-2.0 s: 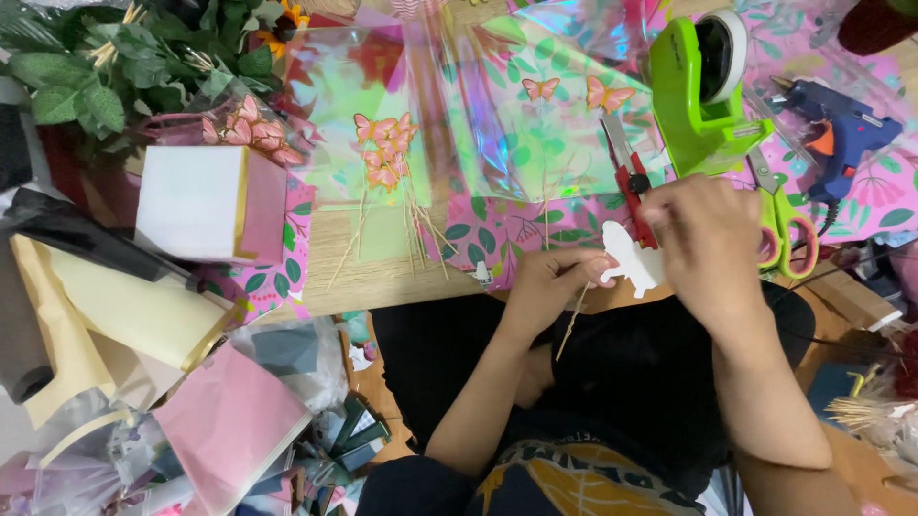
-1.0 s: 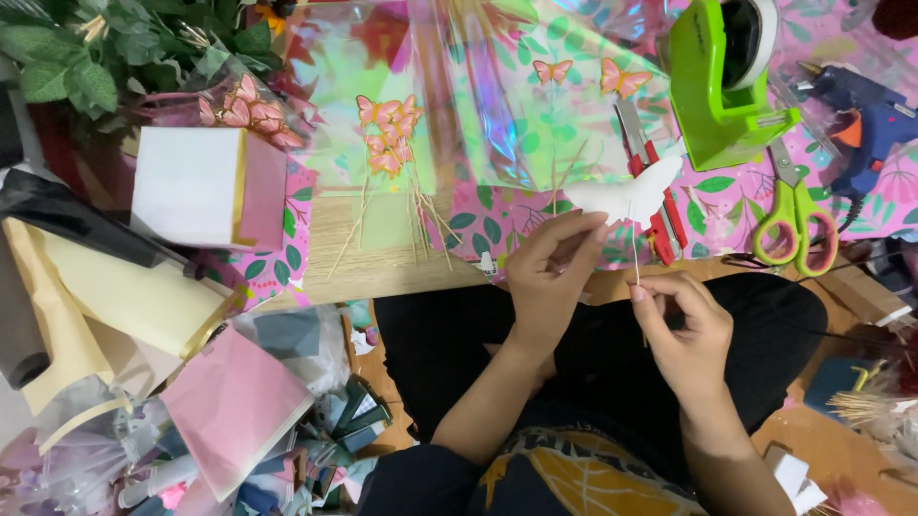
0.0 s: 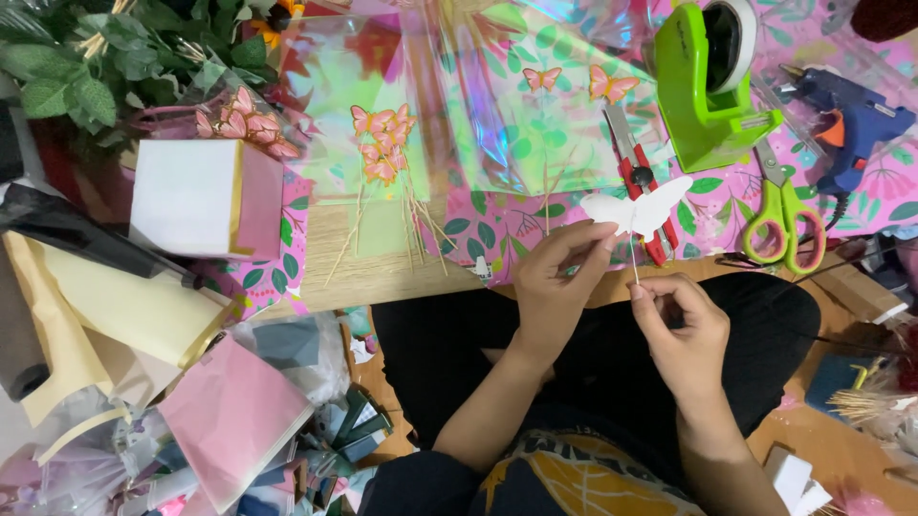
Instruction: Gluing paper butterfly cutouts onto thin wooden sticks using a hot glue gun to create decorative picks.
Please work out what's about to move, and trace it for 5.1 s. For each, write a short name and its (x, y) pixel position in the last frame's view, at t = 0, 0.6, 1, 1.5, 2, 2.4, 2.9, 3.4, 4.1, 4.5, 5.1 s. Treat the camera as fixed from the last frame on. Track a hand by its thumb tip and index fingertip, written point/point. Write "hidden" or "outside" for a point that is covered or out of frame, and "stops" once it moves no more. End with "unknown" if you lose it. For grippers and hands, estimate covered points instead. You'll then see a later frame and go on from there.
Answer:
large paper butterfly on a thin wooden stick: (635, 212) (638, 213) (635, 217) (638, 216) (641, 218) (643, 216) (644, 212) (645, 214) (654, 218) (662, 224) (659, 230)
left hand: (609, 241)/(611, 223) (619, 243)/(616, 227) (629, 244)/(612, 227) (635, 246)/(616, 227) (624, 250)/(611, 229) (626, 246)/(615, 226) (630, 242)/(618, 223) (629, 245)/(617, 225) (639, 250)/(626, 229) (643, 253)/(633, 234) (641, 257)/(630, 238)
right hand: (636, 288)/(636, 292) (626, 290)/(625, 288) (619, 291)/(619, 288) (615, 291)/(615, 297) (790, 139)/(803, 127) (788, 111)/(781, 121) (775, 160)/(779, 165) (774, 156)/(786, 166) (766, 163)/(772, 175) (765, 166)/(770, 180) (779, 159)/(789, 168)

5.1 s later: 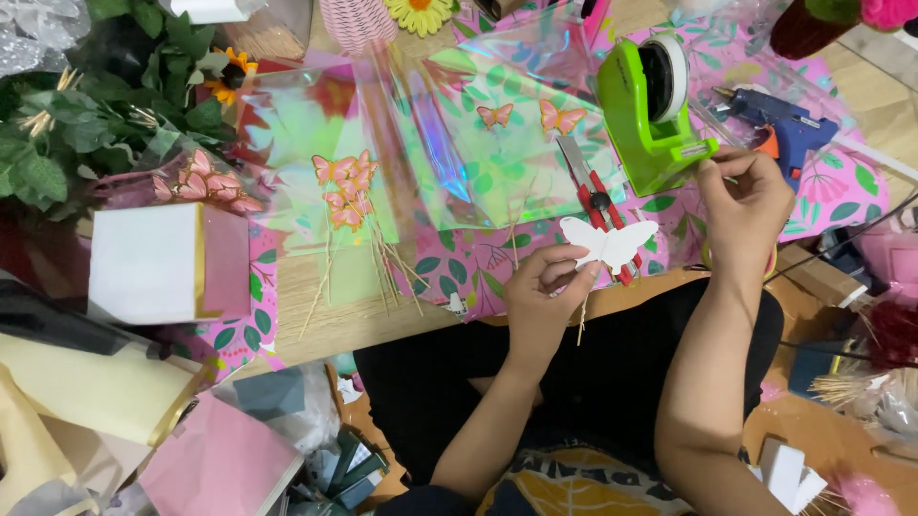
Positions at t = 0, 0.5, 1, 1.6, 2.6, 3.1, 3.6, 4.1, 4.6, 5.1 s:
large paper butterfly on a thin wooden stick: (607, 245) (609, 246) (617, 249) (601, 247) (600, 245) (599, 251) (602, 255) (620, 264) (608, 254) (608, 252)
left hand: (594, 272)/(582, 255) (594, 276)/(584, 259) (600, 276)/(585, 264) (600, 274)/(588, 264) (587, 258)/(589, 263) (590, 272)/(583, 261) (594, 273)/(588, 263) (608, 281)/(603, 271) (597, 278)/(583, 266) (599, 280)/(584, 264)
right hand: (708, 167)/(717, 175) (721, 201)/(730, 205) (629, 288)/(636, 281) (617, 266)/(616, 263) (600, 254)/(610, 259) (617, 260)/(613, 262) (632, 266)/(618, 263) (655, 272)/(643, 270) (699, 276)/(691, 270) (627, 277)/(657, 217)

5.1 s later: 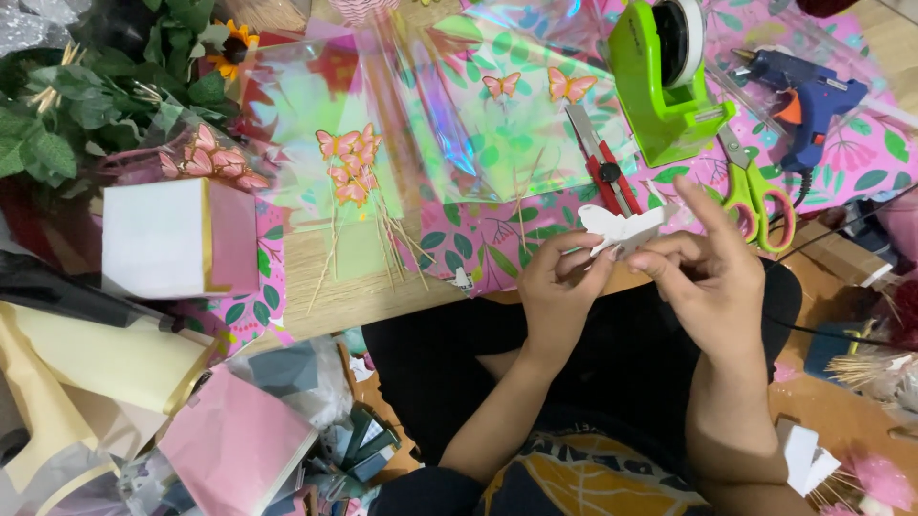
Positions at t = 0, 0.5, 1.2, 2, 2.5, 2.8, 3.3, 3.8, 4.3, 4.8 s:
large paper butterfly on a thin wooden stick: (621, 229) (622, 229) (622, 235) (624, 242) (619, 261) (620, 262) (621, 262) (623, 261) (598, 258) (597, 244)
left hand: (611, 259)/(595, 242) (611, 258)/(598, 247) (610, 259)/(595, 267) (608, 261)/(572, 260) (611, 261)/(600, 253) (613, 261)/(603, 261) (621, 270)/(605, 248) (619, 264)/(610, 253) (581, 249)/(583, 243) (569, 243)/(568, 212)
right hand: (640, 255)/(675, 192) (635, 242)/(680, 194) (628, 245)/(669, 196) (623, 257)/(630, 244) (616, 280)/(624, 275) (623, 274)/(627, 273) (620, 278)/(630, 276) (627, 271)/(636, 278) (673, 239)/(669, 224) (726, 94)/(725, 106)

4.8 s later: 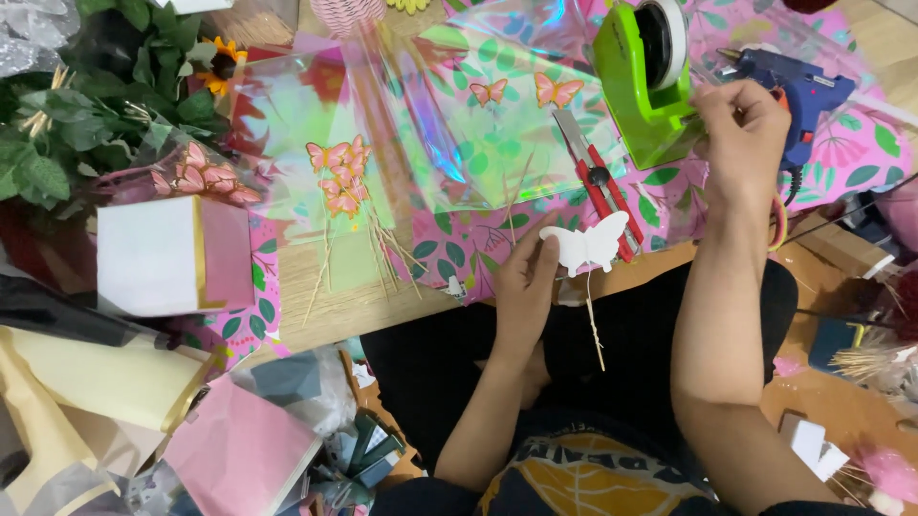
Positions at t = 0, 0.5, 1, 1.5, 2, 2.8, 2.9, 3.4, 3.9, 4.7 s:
large paper butterfly on a thin wooden stick: (585, 245) (588, 242) (594, 244) (594, 243) (591, 258) (596, 260) (597, 260) (601, 254) (605, 253) (609, 261)
left hand: (557, 244)/(556, 214) (561, 249)/(559, 219) (567, 251)/(562, 220) (567, 253)/(563, 238) (570, 253)/(576, 240) (578, 256)/(587, 244) (579, 256)/(588, 244) (603, 275)/(590, 249) (591, 269)/(570, 245) (596, 270)/(589, 258)
right hand: (707, 92)/(707, 104) (716, 149)/(717, 159) (700, 142)/(712, 163) (665, 246)/(663, 245) (639, 284)/(617, 255) (618, 268)/(599, 211) (619, 268)/(599, 210) (622, 263)/(609, 217) (676, 237)/(675, 208) (622, 266)/(619, 259)

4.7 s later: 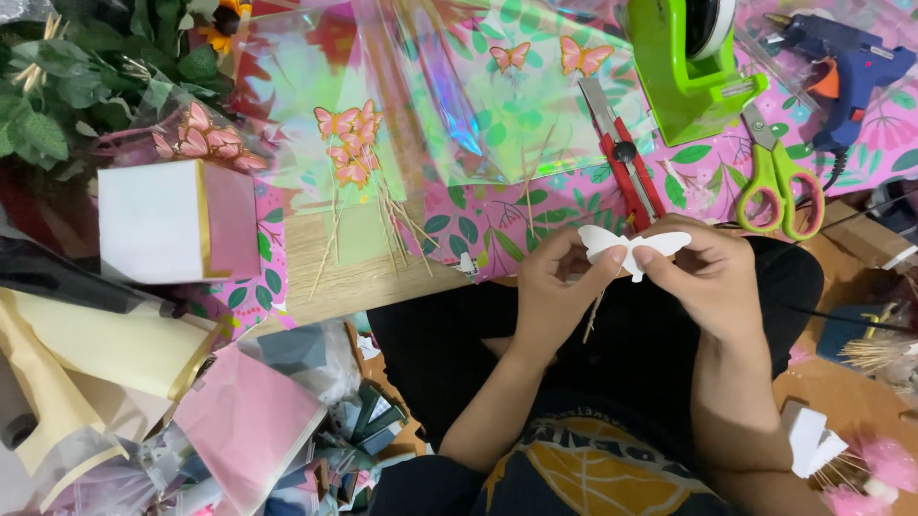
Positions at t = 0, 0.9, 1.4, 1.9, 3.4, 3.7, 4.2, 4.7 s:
large paper butterfly on a thin wooden stick: (631, 249) (632, 249) (629, 232) (566, 200) (517, 147) (518, 145) (536, 148) (516, 162)
left hand: (617, 259)/(610, 245) (618, 258)/(612, 248) (610, 256)/(601, 245) (562, 219)/(546, 218) (575, 223)/(575, 214) (576, 230)/(573, 224) (582, 233)/(590, 231) (578, 230)/(579, 230)
right hand: (645, 255)/(641, 247) (649, 256)/(645, 250) (647, 256)/(646, 233) (584, 283)/(576, 257) (600, 254)/(588, 253) (596, 269)/(606, 251) (603, 257)/(597, 253) (607, 263)/(599, 259)

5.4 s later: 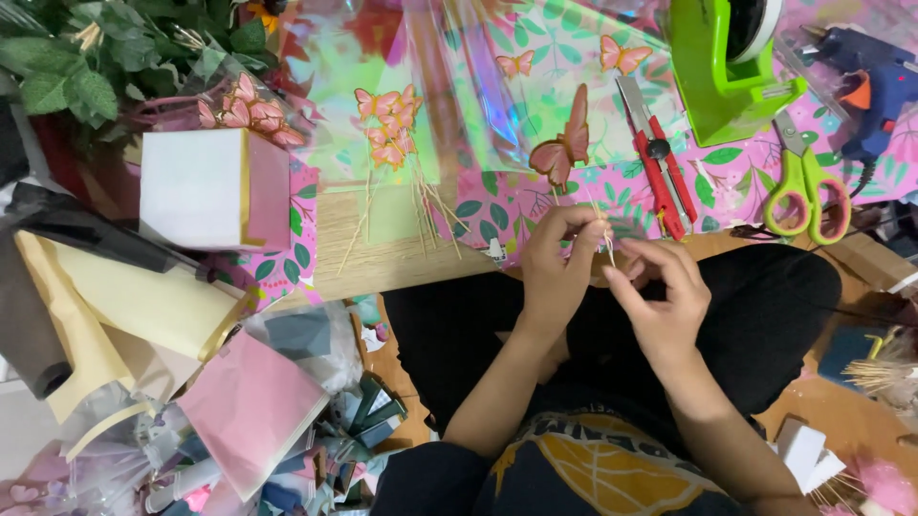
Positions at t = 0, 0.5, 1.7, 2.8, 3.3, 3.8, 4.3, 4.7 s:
large paper butterfly on a thin wooden stick: (565, 148) (574, 144) (581, 153) (798, 149) (814, 144) (806, 135) (791, 118) (794, 116)
left hand: (604, 221)/(598, 222) (620, 241)/(621, 235) (611, 240)/(615, 235) (662, 292)/(663, 274) (663, 293)/(670, 255) (658, 295)/(667, 252) (651, 290)/(658, 247) (650, 291)/(656, 251)
right hand: (607, 265)/(625, 242) (619, 289)/(620, 291) (626, 272)/(627, 275) (736, 196)/(740, 193) (756, 185)/(752, 188) (754, 179)/(748, 183) (747, 166)/(747, 170) (753, 161)/(750, 166)

